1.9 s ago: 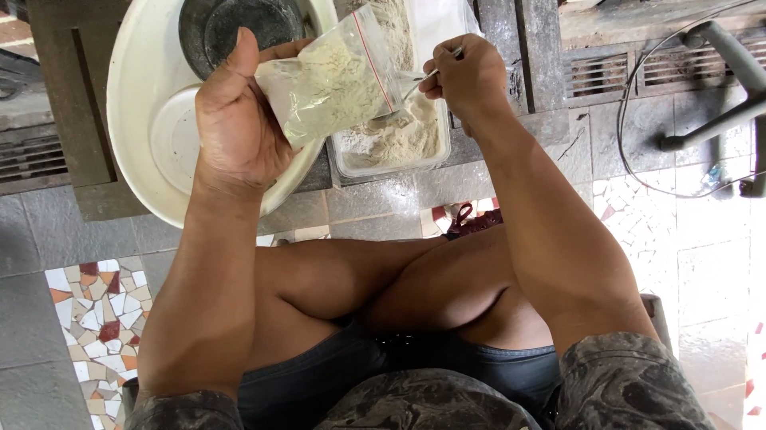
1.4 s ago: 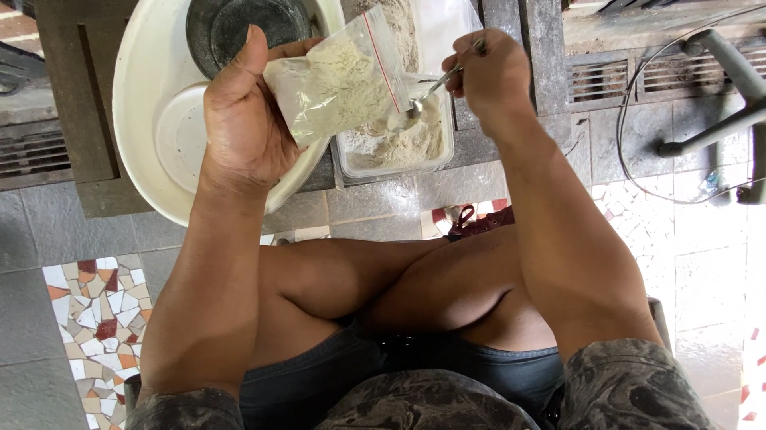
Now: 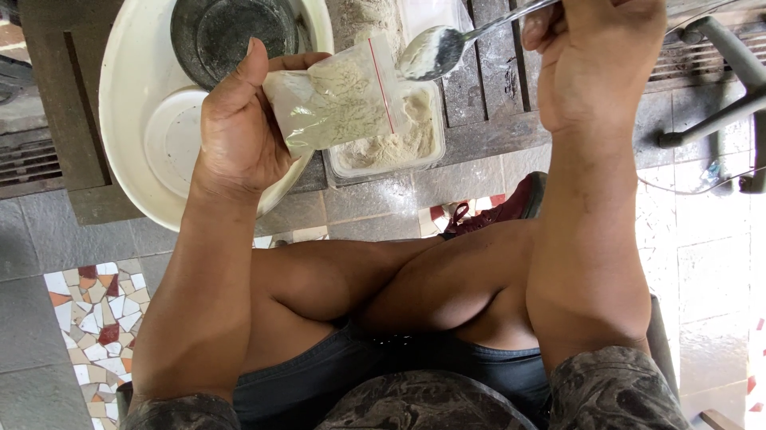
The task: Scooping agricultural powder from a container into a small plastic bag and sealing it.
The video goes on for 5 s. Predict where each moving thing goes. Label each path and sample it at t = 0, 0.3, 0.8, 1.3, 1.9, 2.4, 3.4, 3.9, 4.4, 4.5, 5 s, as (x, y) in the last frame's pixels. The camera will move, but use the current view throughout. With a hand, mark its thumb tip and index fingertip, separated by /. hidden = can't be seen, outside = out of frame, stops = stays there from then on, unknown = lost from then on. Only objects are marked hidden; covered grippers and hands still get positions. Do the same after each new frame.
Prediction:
small clear zip bag of powder: (334, 96) (336, 98) (338, 99) (348, 114) (357, 125) (356, 125) (353, 120) (348, 113) (299, 76) (299, 76) (323, 80)
metal spoon: (488, 26) (469, 40) (450, 50) (444, 61) (437, 72) (438, 73) (445, 76) (468, 56) (447, 55) (425, 72) (422, 99)
left hand: (254, 45)/(324, 61) (254, 44)/(324, 61) (260, 46)/(327, 63) (274, 54)/(340, 75) (287, 60)/(357, 86) (284, 58)/(358, 85) (276, 55)/(351, 80) (271, 54)/(344, 76) (190, 32)/(281, 39) (194, 31)/(287, 36) (230, 37)/(305, 44)
right hand: outside outside outside/(501, 2) outside/(490, 8) outside/(486, 18) outside/(480, 18) outside/(489, 16) outside outside/(492, 2) (455, 28)/(440, 37) (439, 81)/(443, 86)

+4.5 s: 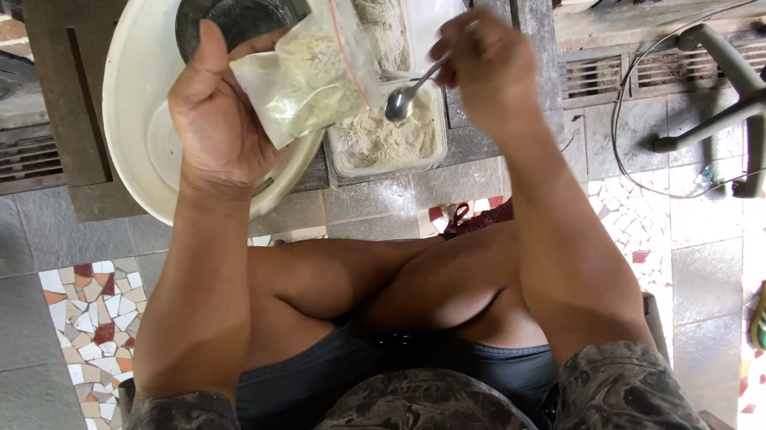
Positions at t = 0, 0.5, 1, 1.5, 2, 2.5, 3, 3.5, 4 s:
small clear zip bag of powder: (308, 74) (331, 79) (336, 76) (341, 81) (369, 78) (366, 76) (371, 80) (379, 127) (380, 135)
metal spoon: (430, 73) (424, 100) (424, 114) stops
left hand: (207, 28)/(296, 35) (242, 35)/(314, 44) (254, 35)/(320, 44) (266, 39)/(327, 51) (315, 63)/(335, 51) (287, 47)/(334, 53) (327, 75)/(343, 74) (381, 143)/(375, 126) (391, 136)/(363, 150)
right hand: (460, 30)/(445, 39) (442, 82)/(446, 87) (410, 61)/(407, 52) (387, 77)/(393, 74) (412, 50)/(414, 57) (409, 50)/(412, 66) (414, 48)/(418, 64) (392, 92)/(399, 101) (392, 95)/(396, 103)

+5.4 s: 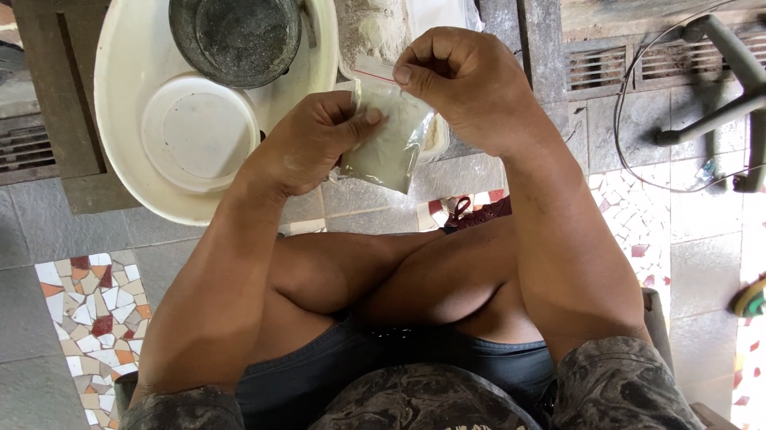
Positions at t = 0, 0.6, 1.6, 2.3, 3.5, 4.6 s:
small clear zip bag of powder: (385, 127) (368, 89) (382, 89) (354, 58) hidden (368, 50)
left hand: (380, 115)/(376, 131) (370, 113)/(363, 96) (366, 119)/(373, 105) (315, 51)/(331, 36) (307, 72)/(332, 90) (323, 54)/(340, 41)
right hand: (396, 70)/(401, 83) (385, 63)/(398, 80) (409, 40)/(413, 49) (406, 38)/(407, 51) (365, 78)/(372, 91) (421, 38)/(423, 44)

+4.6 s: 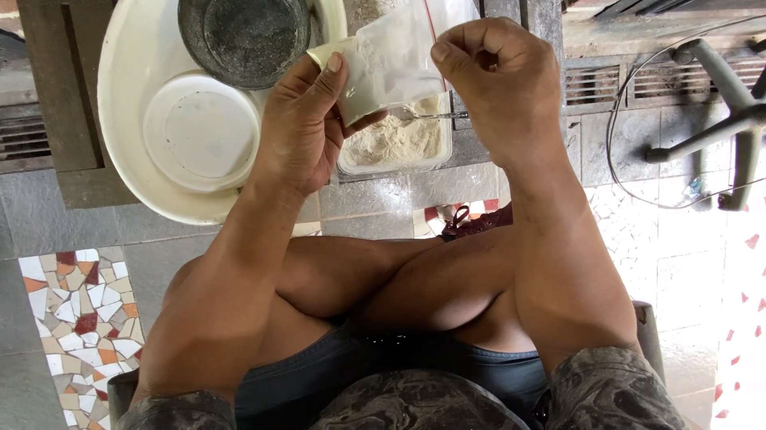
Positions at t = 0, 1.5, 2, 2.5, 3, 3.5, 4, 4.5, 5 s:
small clear zip bag of powder: (383, 60) (377, 82) (375, 90) (368, 97) (363, 97) (350, 74) (339, 54) (337, 55) (325, 54)
metal spoon: (434, 116) (434, 116) (434, 116) (434, 116) (434, 116) (434, 116) (413, 100) (412, 85) (444, 64)
left hand: (339, 61)/(355, 49) (319, 48)/(348, 59) (315, 47)/(344, 63) (309, 40)/(336, 62) (304, 37)/(321, 68) (280, 25)/(308, 45) (260, 23)/(303, 38) (261, 23)/(305, 37) (257, 21)/(296, 34)
right hand: (435, 50)/(437, 57) (424, 101)/(414, 70) (422, 92)/(410, 77) (416, 140)/(403, 95) (421, 145)/(407, 106) (450, 127)/(476, 79) (422, 85)/(427, 94) (419, 55)/(421, 72) (484, 13)/(468, 41)

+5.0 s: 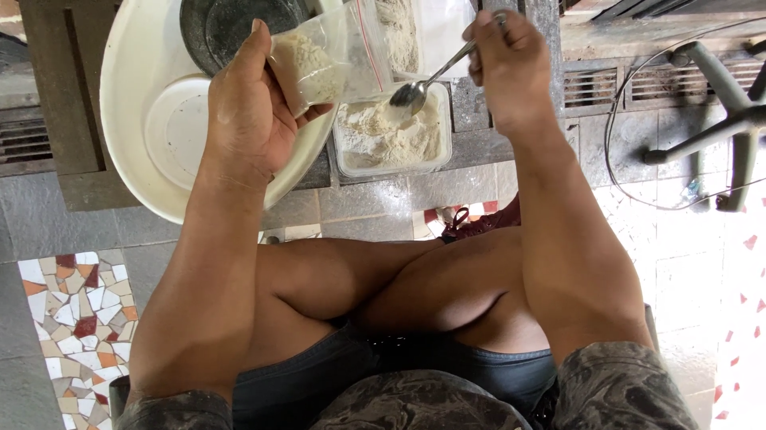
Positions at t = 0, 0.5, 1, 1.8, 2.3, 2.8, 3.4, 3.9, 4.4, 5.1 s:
small clear zip bag of powder: (327, 57) (337, 62) (342, 69) (352, 72) (296, 42) (311, 51) (326, 52) (350, 67) (352, 72) (352, 73)
metal spoon: (445, 67) (494, 26) (485, 29) (451, 46) (458, 63) (440, 82) (476, 51) (518, 16) (496, 19) (500, 23)
left hand: (260, 25)/(298, 38) (274, 27)/(301, 40) (280, 30)/(313, 47) (290, 34)/(326, 44) (213, 8)/(263, 7) (238, 13)/(290, 23) (256, 20)/(308, 29) (288, 34)/(327, 44) (291, 35)/(333, 49) (294, 40)/(341, 52)
right hand: (483, 16)/(467, 44) outside/(571, 30) outside/(558, 26) (497, 35)/(475, 42) (502, 36)/(476, 43) (454, 53)/(448, 73) outside/(507, 25) outside/(584, 26) outside/(541, 44) (572, 7)/outside

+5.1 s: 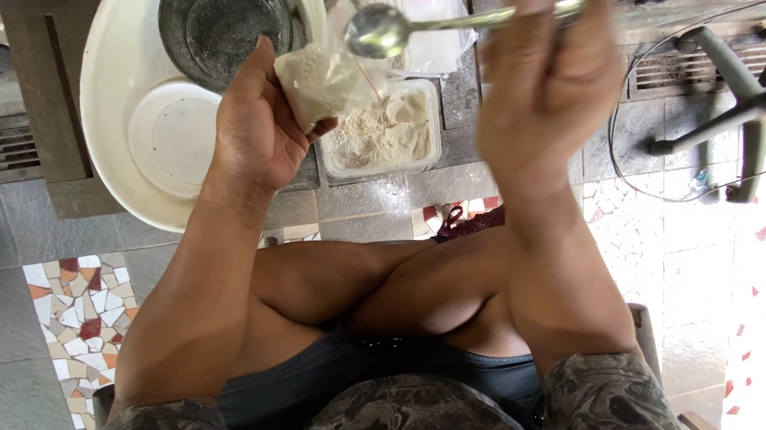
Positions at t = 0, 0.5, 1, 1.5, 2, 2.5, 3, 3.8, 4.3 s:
small clear zip bag of powder: (328, 74) (293, 50) (295, 51) (261, 40) (315, 59) (326, 74) (348, 79) (305, 49) (281, 42)
metal spoon: (455, 23) (385, 79) (382, 87) (442, 45) (484, 7) (462, 17) (430, 38) outside (387, 94)
left hand: (263, 42)/(317, 53) (213, 22)/(275, 28) (212, 23)/(269, 14) (174, 11)/outside (238, 27)/(294, 33) (254, 31)/(309, 47) (285, 49)/(329, 55) (223, 26)/(301, 20) (183, 11)/outside
right hand: (546, 0)/outside (410, 47)/(399, 65) (401, 55)/(393, 70) outside/(482, 6) outside/(585, 22) outside/(550, 18) outside/(479, 22) outside (407, 67)/(395, 81)

